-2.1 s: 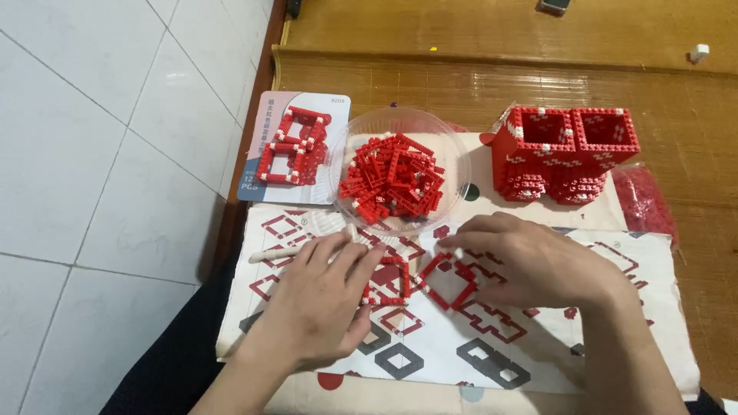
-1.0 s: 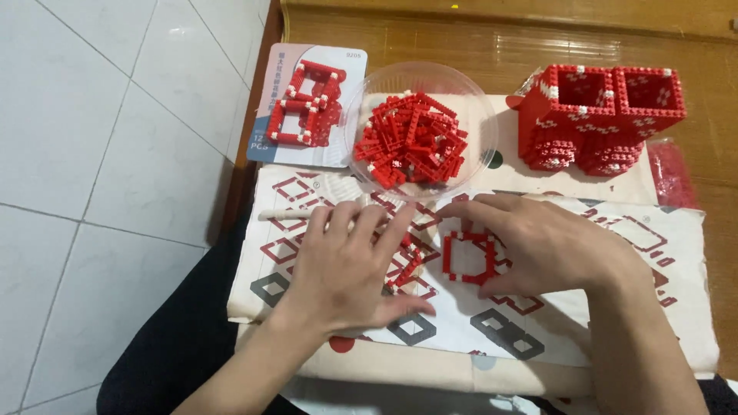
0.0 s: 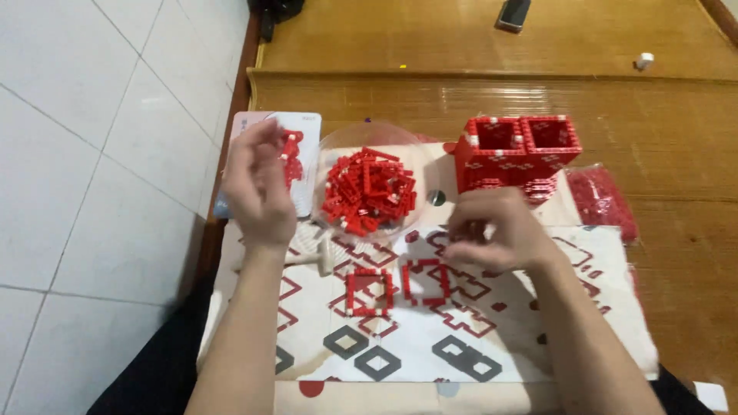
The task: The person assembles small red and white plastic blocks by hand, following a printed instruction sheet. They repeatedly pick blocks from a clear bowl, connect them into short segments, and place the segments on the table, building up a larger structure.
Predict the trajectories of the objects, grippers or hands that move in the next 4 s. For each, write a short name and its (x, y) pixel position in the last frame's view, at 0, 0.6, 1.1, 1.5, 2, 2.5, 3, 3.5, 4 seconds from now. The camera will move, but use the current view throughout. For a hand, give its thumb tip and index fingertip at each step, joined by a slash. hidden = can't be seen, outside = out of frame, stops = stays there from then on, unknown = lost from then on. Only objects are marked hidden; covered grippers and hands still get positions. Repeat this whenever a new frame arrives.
red square block frame with white corners: (369, 292) (369, 292) (371, 281) (382, 249) (394, 247) stops
clear plastic bowl of red blocks: (371, 182) (391, 179) (395, 176) (390, 170) stops
red block strip segment: hidden hidden hidden (384, 158) (396, 175) (425, 200) (446, 205) (440, 206) (458, 223)
long red block strip: hidden hidden hidden (368, 163) (380, 162) (405, 178) (411, 186) (405, 191) (398, 192)
left hand: (269, 143)/(281, 122) (352, 169)/(352, 146) (365, 183)/(364, 183) (349, 159)/(348, 155) (359, 168)/(360, 161) (380, 185)/(387, 180) (392, 192)/(398, 188) (396, 198)/(401, 204) (379, 189)/(394, 192)
right hand: (438, 258)/(449, 241) (461, 177)/(457, 165) (387, 297)/(379, 283) (396, 265)/(407, 262) (440, 222)/(461, 197) (432, 207)/(442, 193) (453, 204)/(456, 198) (454, 208)/(451, 207) (504, 225)/(495, 223)

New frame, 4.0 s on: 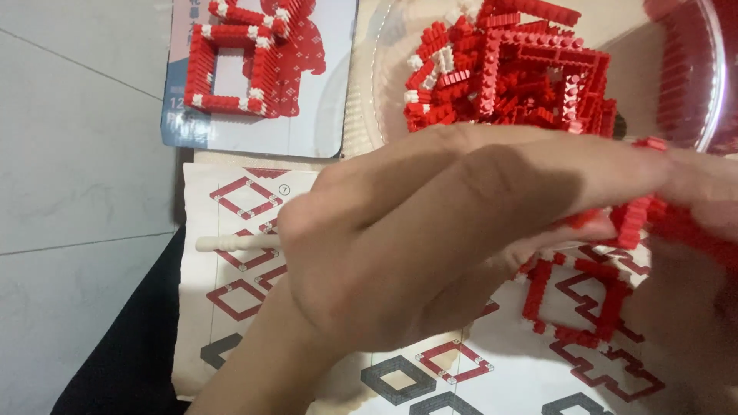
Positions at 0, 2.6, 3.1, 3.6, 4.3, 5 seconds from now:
red block strip segment: (686, 231) (621, 183) (627, 264) (633, 220) (617, 210) (639, 200)
long red block strip: (634, 213) (587, 151) hidden hidden hidden hidden
left hand: (562, 191)/(596, 191) (473, 181)/(511, 203) (574, 212)/(607, 157) (615, 184)/(654, 178) (650, 135)/(644, 120) (651, 163)/(649, 125)
right hand: outside/(703, 190) (571, 231)/(594, 180) (602, 268)/(660, 212) (637, 233)/(635, 185) (603, 220)/(605, 169) (600, 230)/(606, 173)

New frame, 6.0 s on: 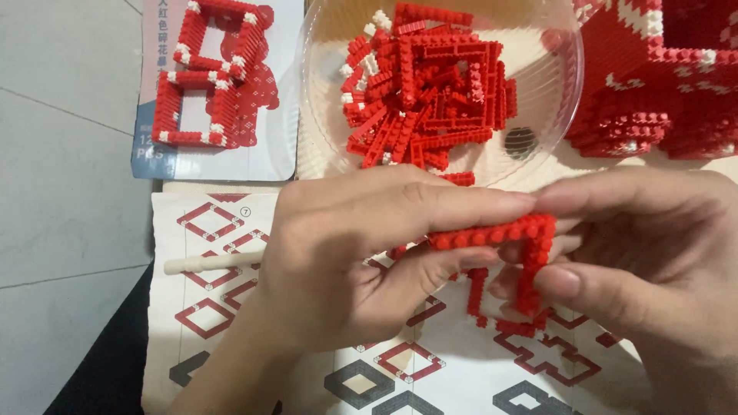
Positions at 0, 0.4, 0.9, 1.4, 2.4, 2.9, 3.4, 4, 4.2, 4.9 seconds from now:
red block strip segment: (534, 263) (526, 254) (525, 249) (622, 322) hidden hidden hidden hidden hidden outside
long red block strip: (484, 235) (472, 229) (451, 233) (372, 120) hidden hidden hidden hidden hidden hidden
small cluster of red blocks: hidden hidden hidden hidden hidden (436, 119) (451, 124) (481, 62) (525, 18) (363, 136)
left hand: (498, 255)/(513, 203) (506, 233)/(521, 212) (505, 232)/(504, 206) (374, 141)/(382, 122) (365, 136)/(384, 148) (359, 127)/(425, 113) (410, 138)/(430, 120) (482, 83)/(503, 38) (522, 57)/outside (458, 114)/(514, 37)
right hand: (544, 281)/(534, 200) (528, 264)/(531, 201) (534, 286)/(506, 222) (620, 319)/(632, 312) (519, 146)/(535, 154) (499, 120)/(480, 125) (533, 113)/(478, 122) (444, 117)/(493, 61) (476, 83)/(493, 46) outside/(583, 5)

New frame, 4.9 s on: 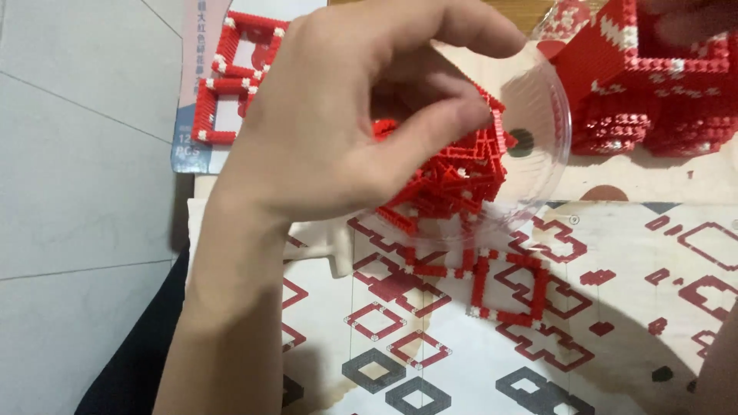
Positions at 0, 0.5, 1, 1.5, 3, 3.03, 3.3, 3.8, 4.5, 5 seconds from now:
red block strip segment: (692, 23) (596, 47) (570, 62) (560, 62) (537, 51) (538, 49) outside outside hidden hidden
small cluster of red blocks: (386, 129) (475, 169) hidden hidden hidden hidden hidden hidden hidden hidden
small red block: hidden hidden hidden hidden hidden hidden (539, 33) hidden outside outside
left hand: (461, 111)/(502, 54) (459, 165)/(533, 69) (402, 144)/(436, 119) (363, 152)/(395, 146) (445, 87)/(424, 136) (445, 85)/(427, 134) (537, 65)/(569, 28) unknown
right hand: (588, 27)/(561, 34) (616, 63)/(591, 5) (557, 85)/(544, 51) (553, 84)/(534, 67) (543, 85)/(517, 39) (542, 84)/(516, 38) (608, 12)/outside unknown

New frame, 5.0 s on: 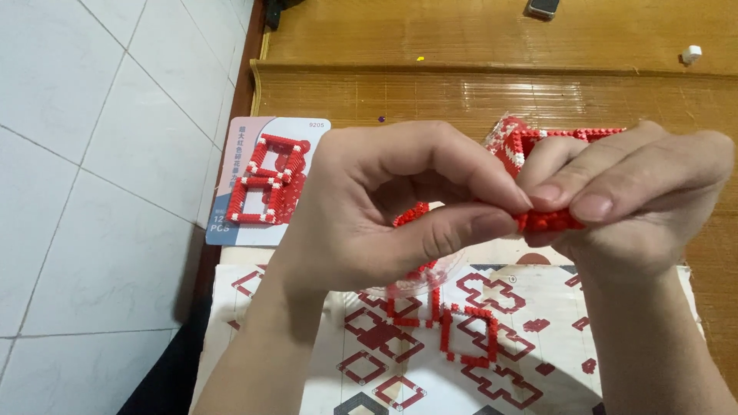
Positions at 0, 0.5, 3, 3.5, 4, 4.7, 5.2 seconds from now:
red block strip segment: (550, 221) (546, 224) hidden hidden hidden (497, 120) (587, 110)
left hand: (505, 230)/(509, 198) (505, 232)/(509, 202) (387, 225)/(406, 231) (361, 194)/(376, 211) (420, 193)/(416, 200) (456, 144)/(464, 123) (378, 206)/(399, 215)
right hand: (562, 238)/(581, 216) (564, 238)/(580, 214) (600, 169)/(601, 163) unknown

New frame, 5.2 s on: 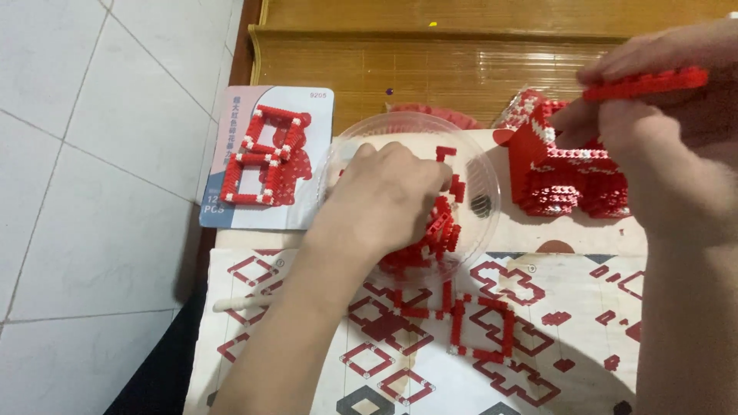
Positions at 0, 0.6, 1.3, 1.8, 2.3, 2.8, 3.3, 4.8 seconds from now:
red block strip segment: (646, 83) (640, 59) (533, 144) (584, 203) (601, 228) (622, 239) (620, 254) (563, 189)
small red block: hidden hidden (451, 167) (568, 210) (580, 226) (602, 238) (600, 252) (540, 195)
left hand: (389, 191)/(412, 201) (422, 192)/(431, 189) (447, 162)/(455, 152) (565, 246)/(548, 202) (601, 275)/(565, 266) (646, 283)/(595, 288) (621, 263)/(576, 307) (553, 229)/(511, 213)
right hand: (619, 94)/(606, 75) (587, 82)/(611, 80) (503, 149)/(520, 114) (528, 193)/(597, 164) (600, 210)/(609, 193) (602, 232)/(614, 212) (621, 219)/(604, 221) (522, 192)/(581, 167)

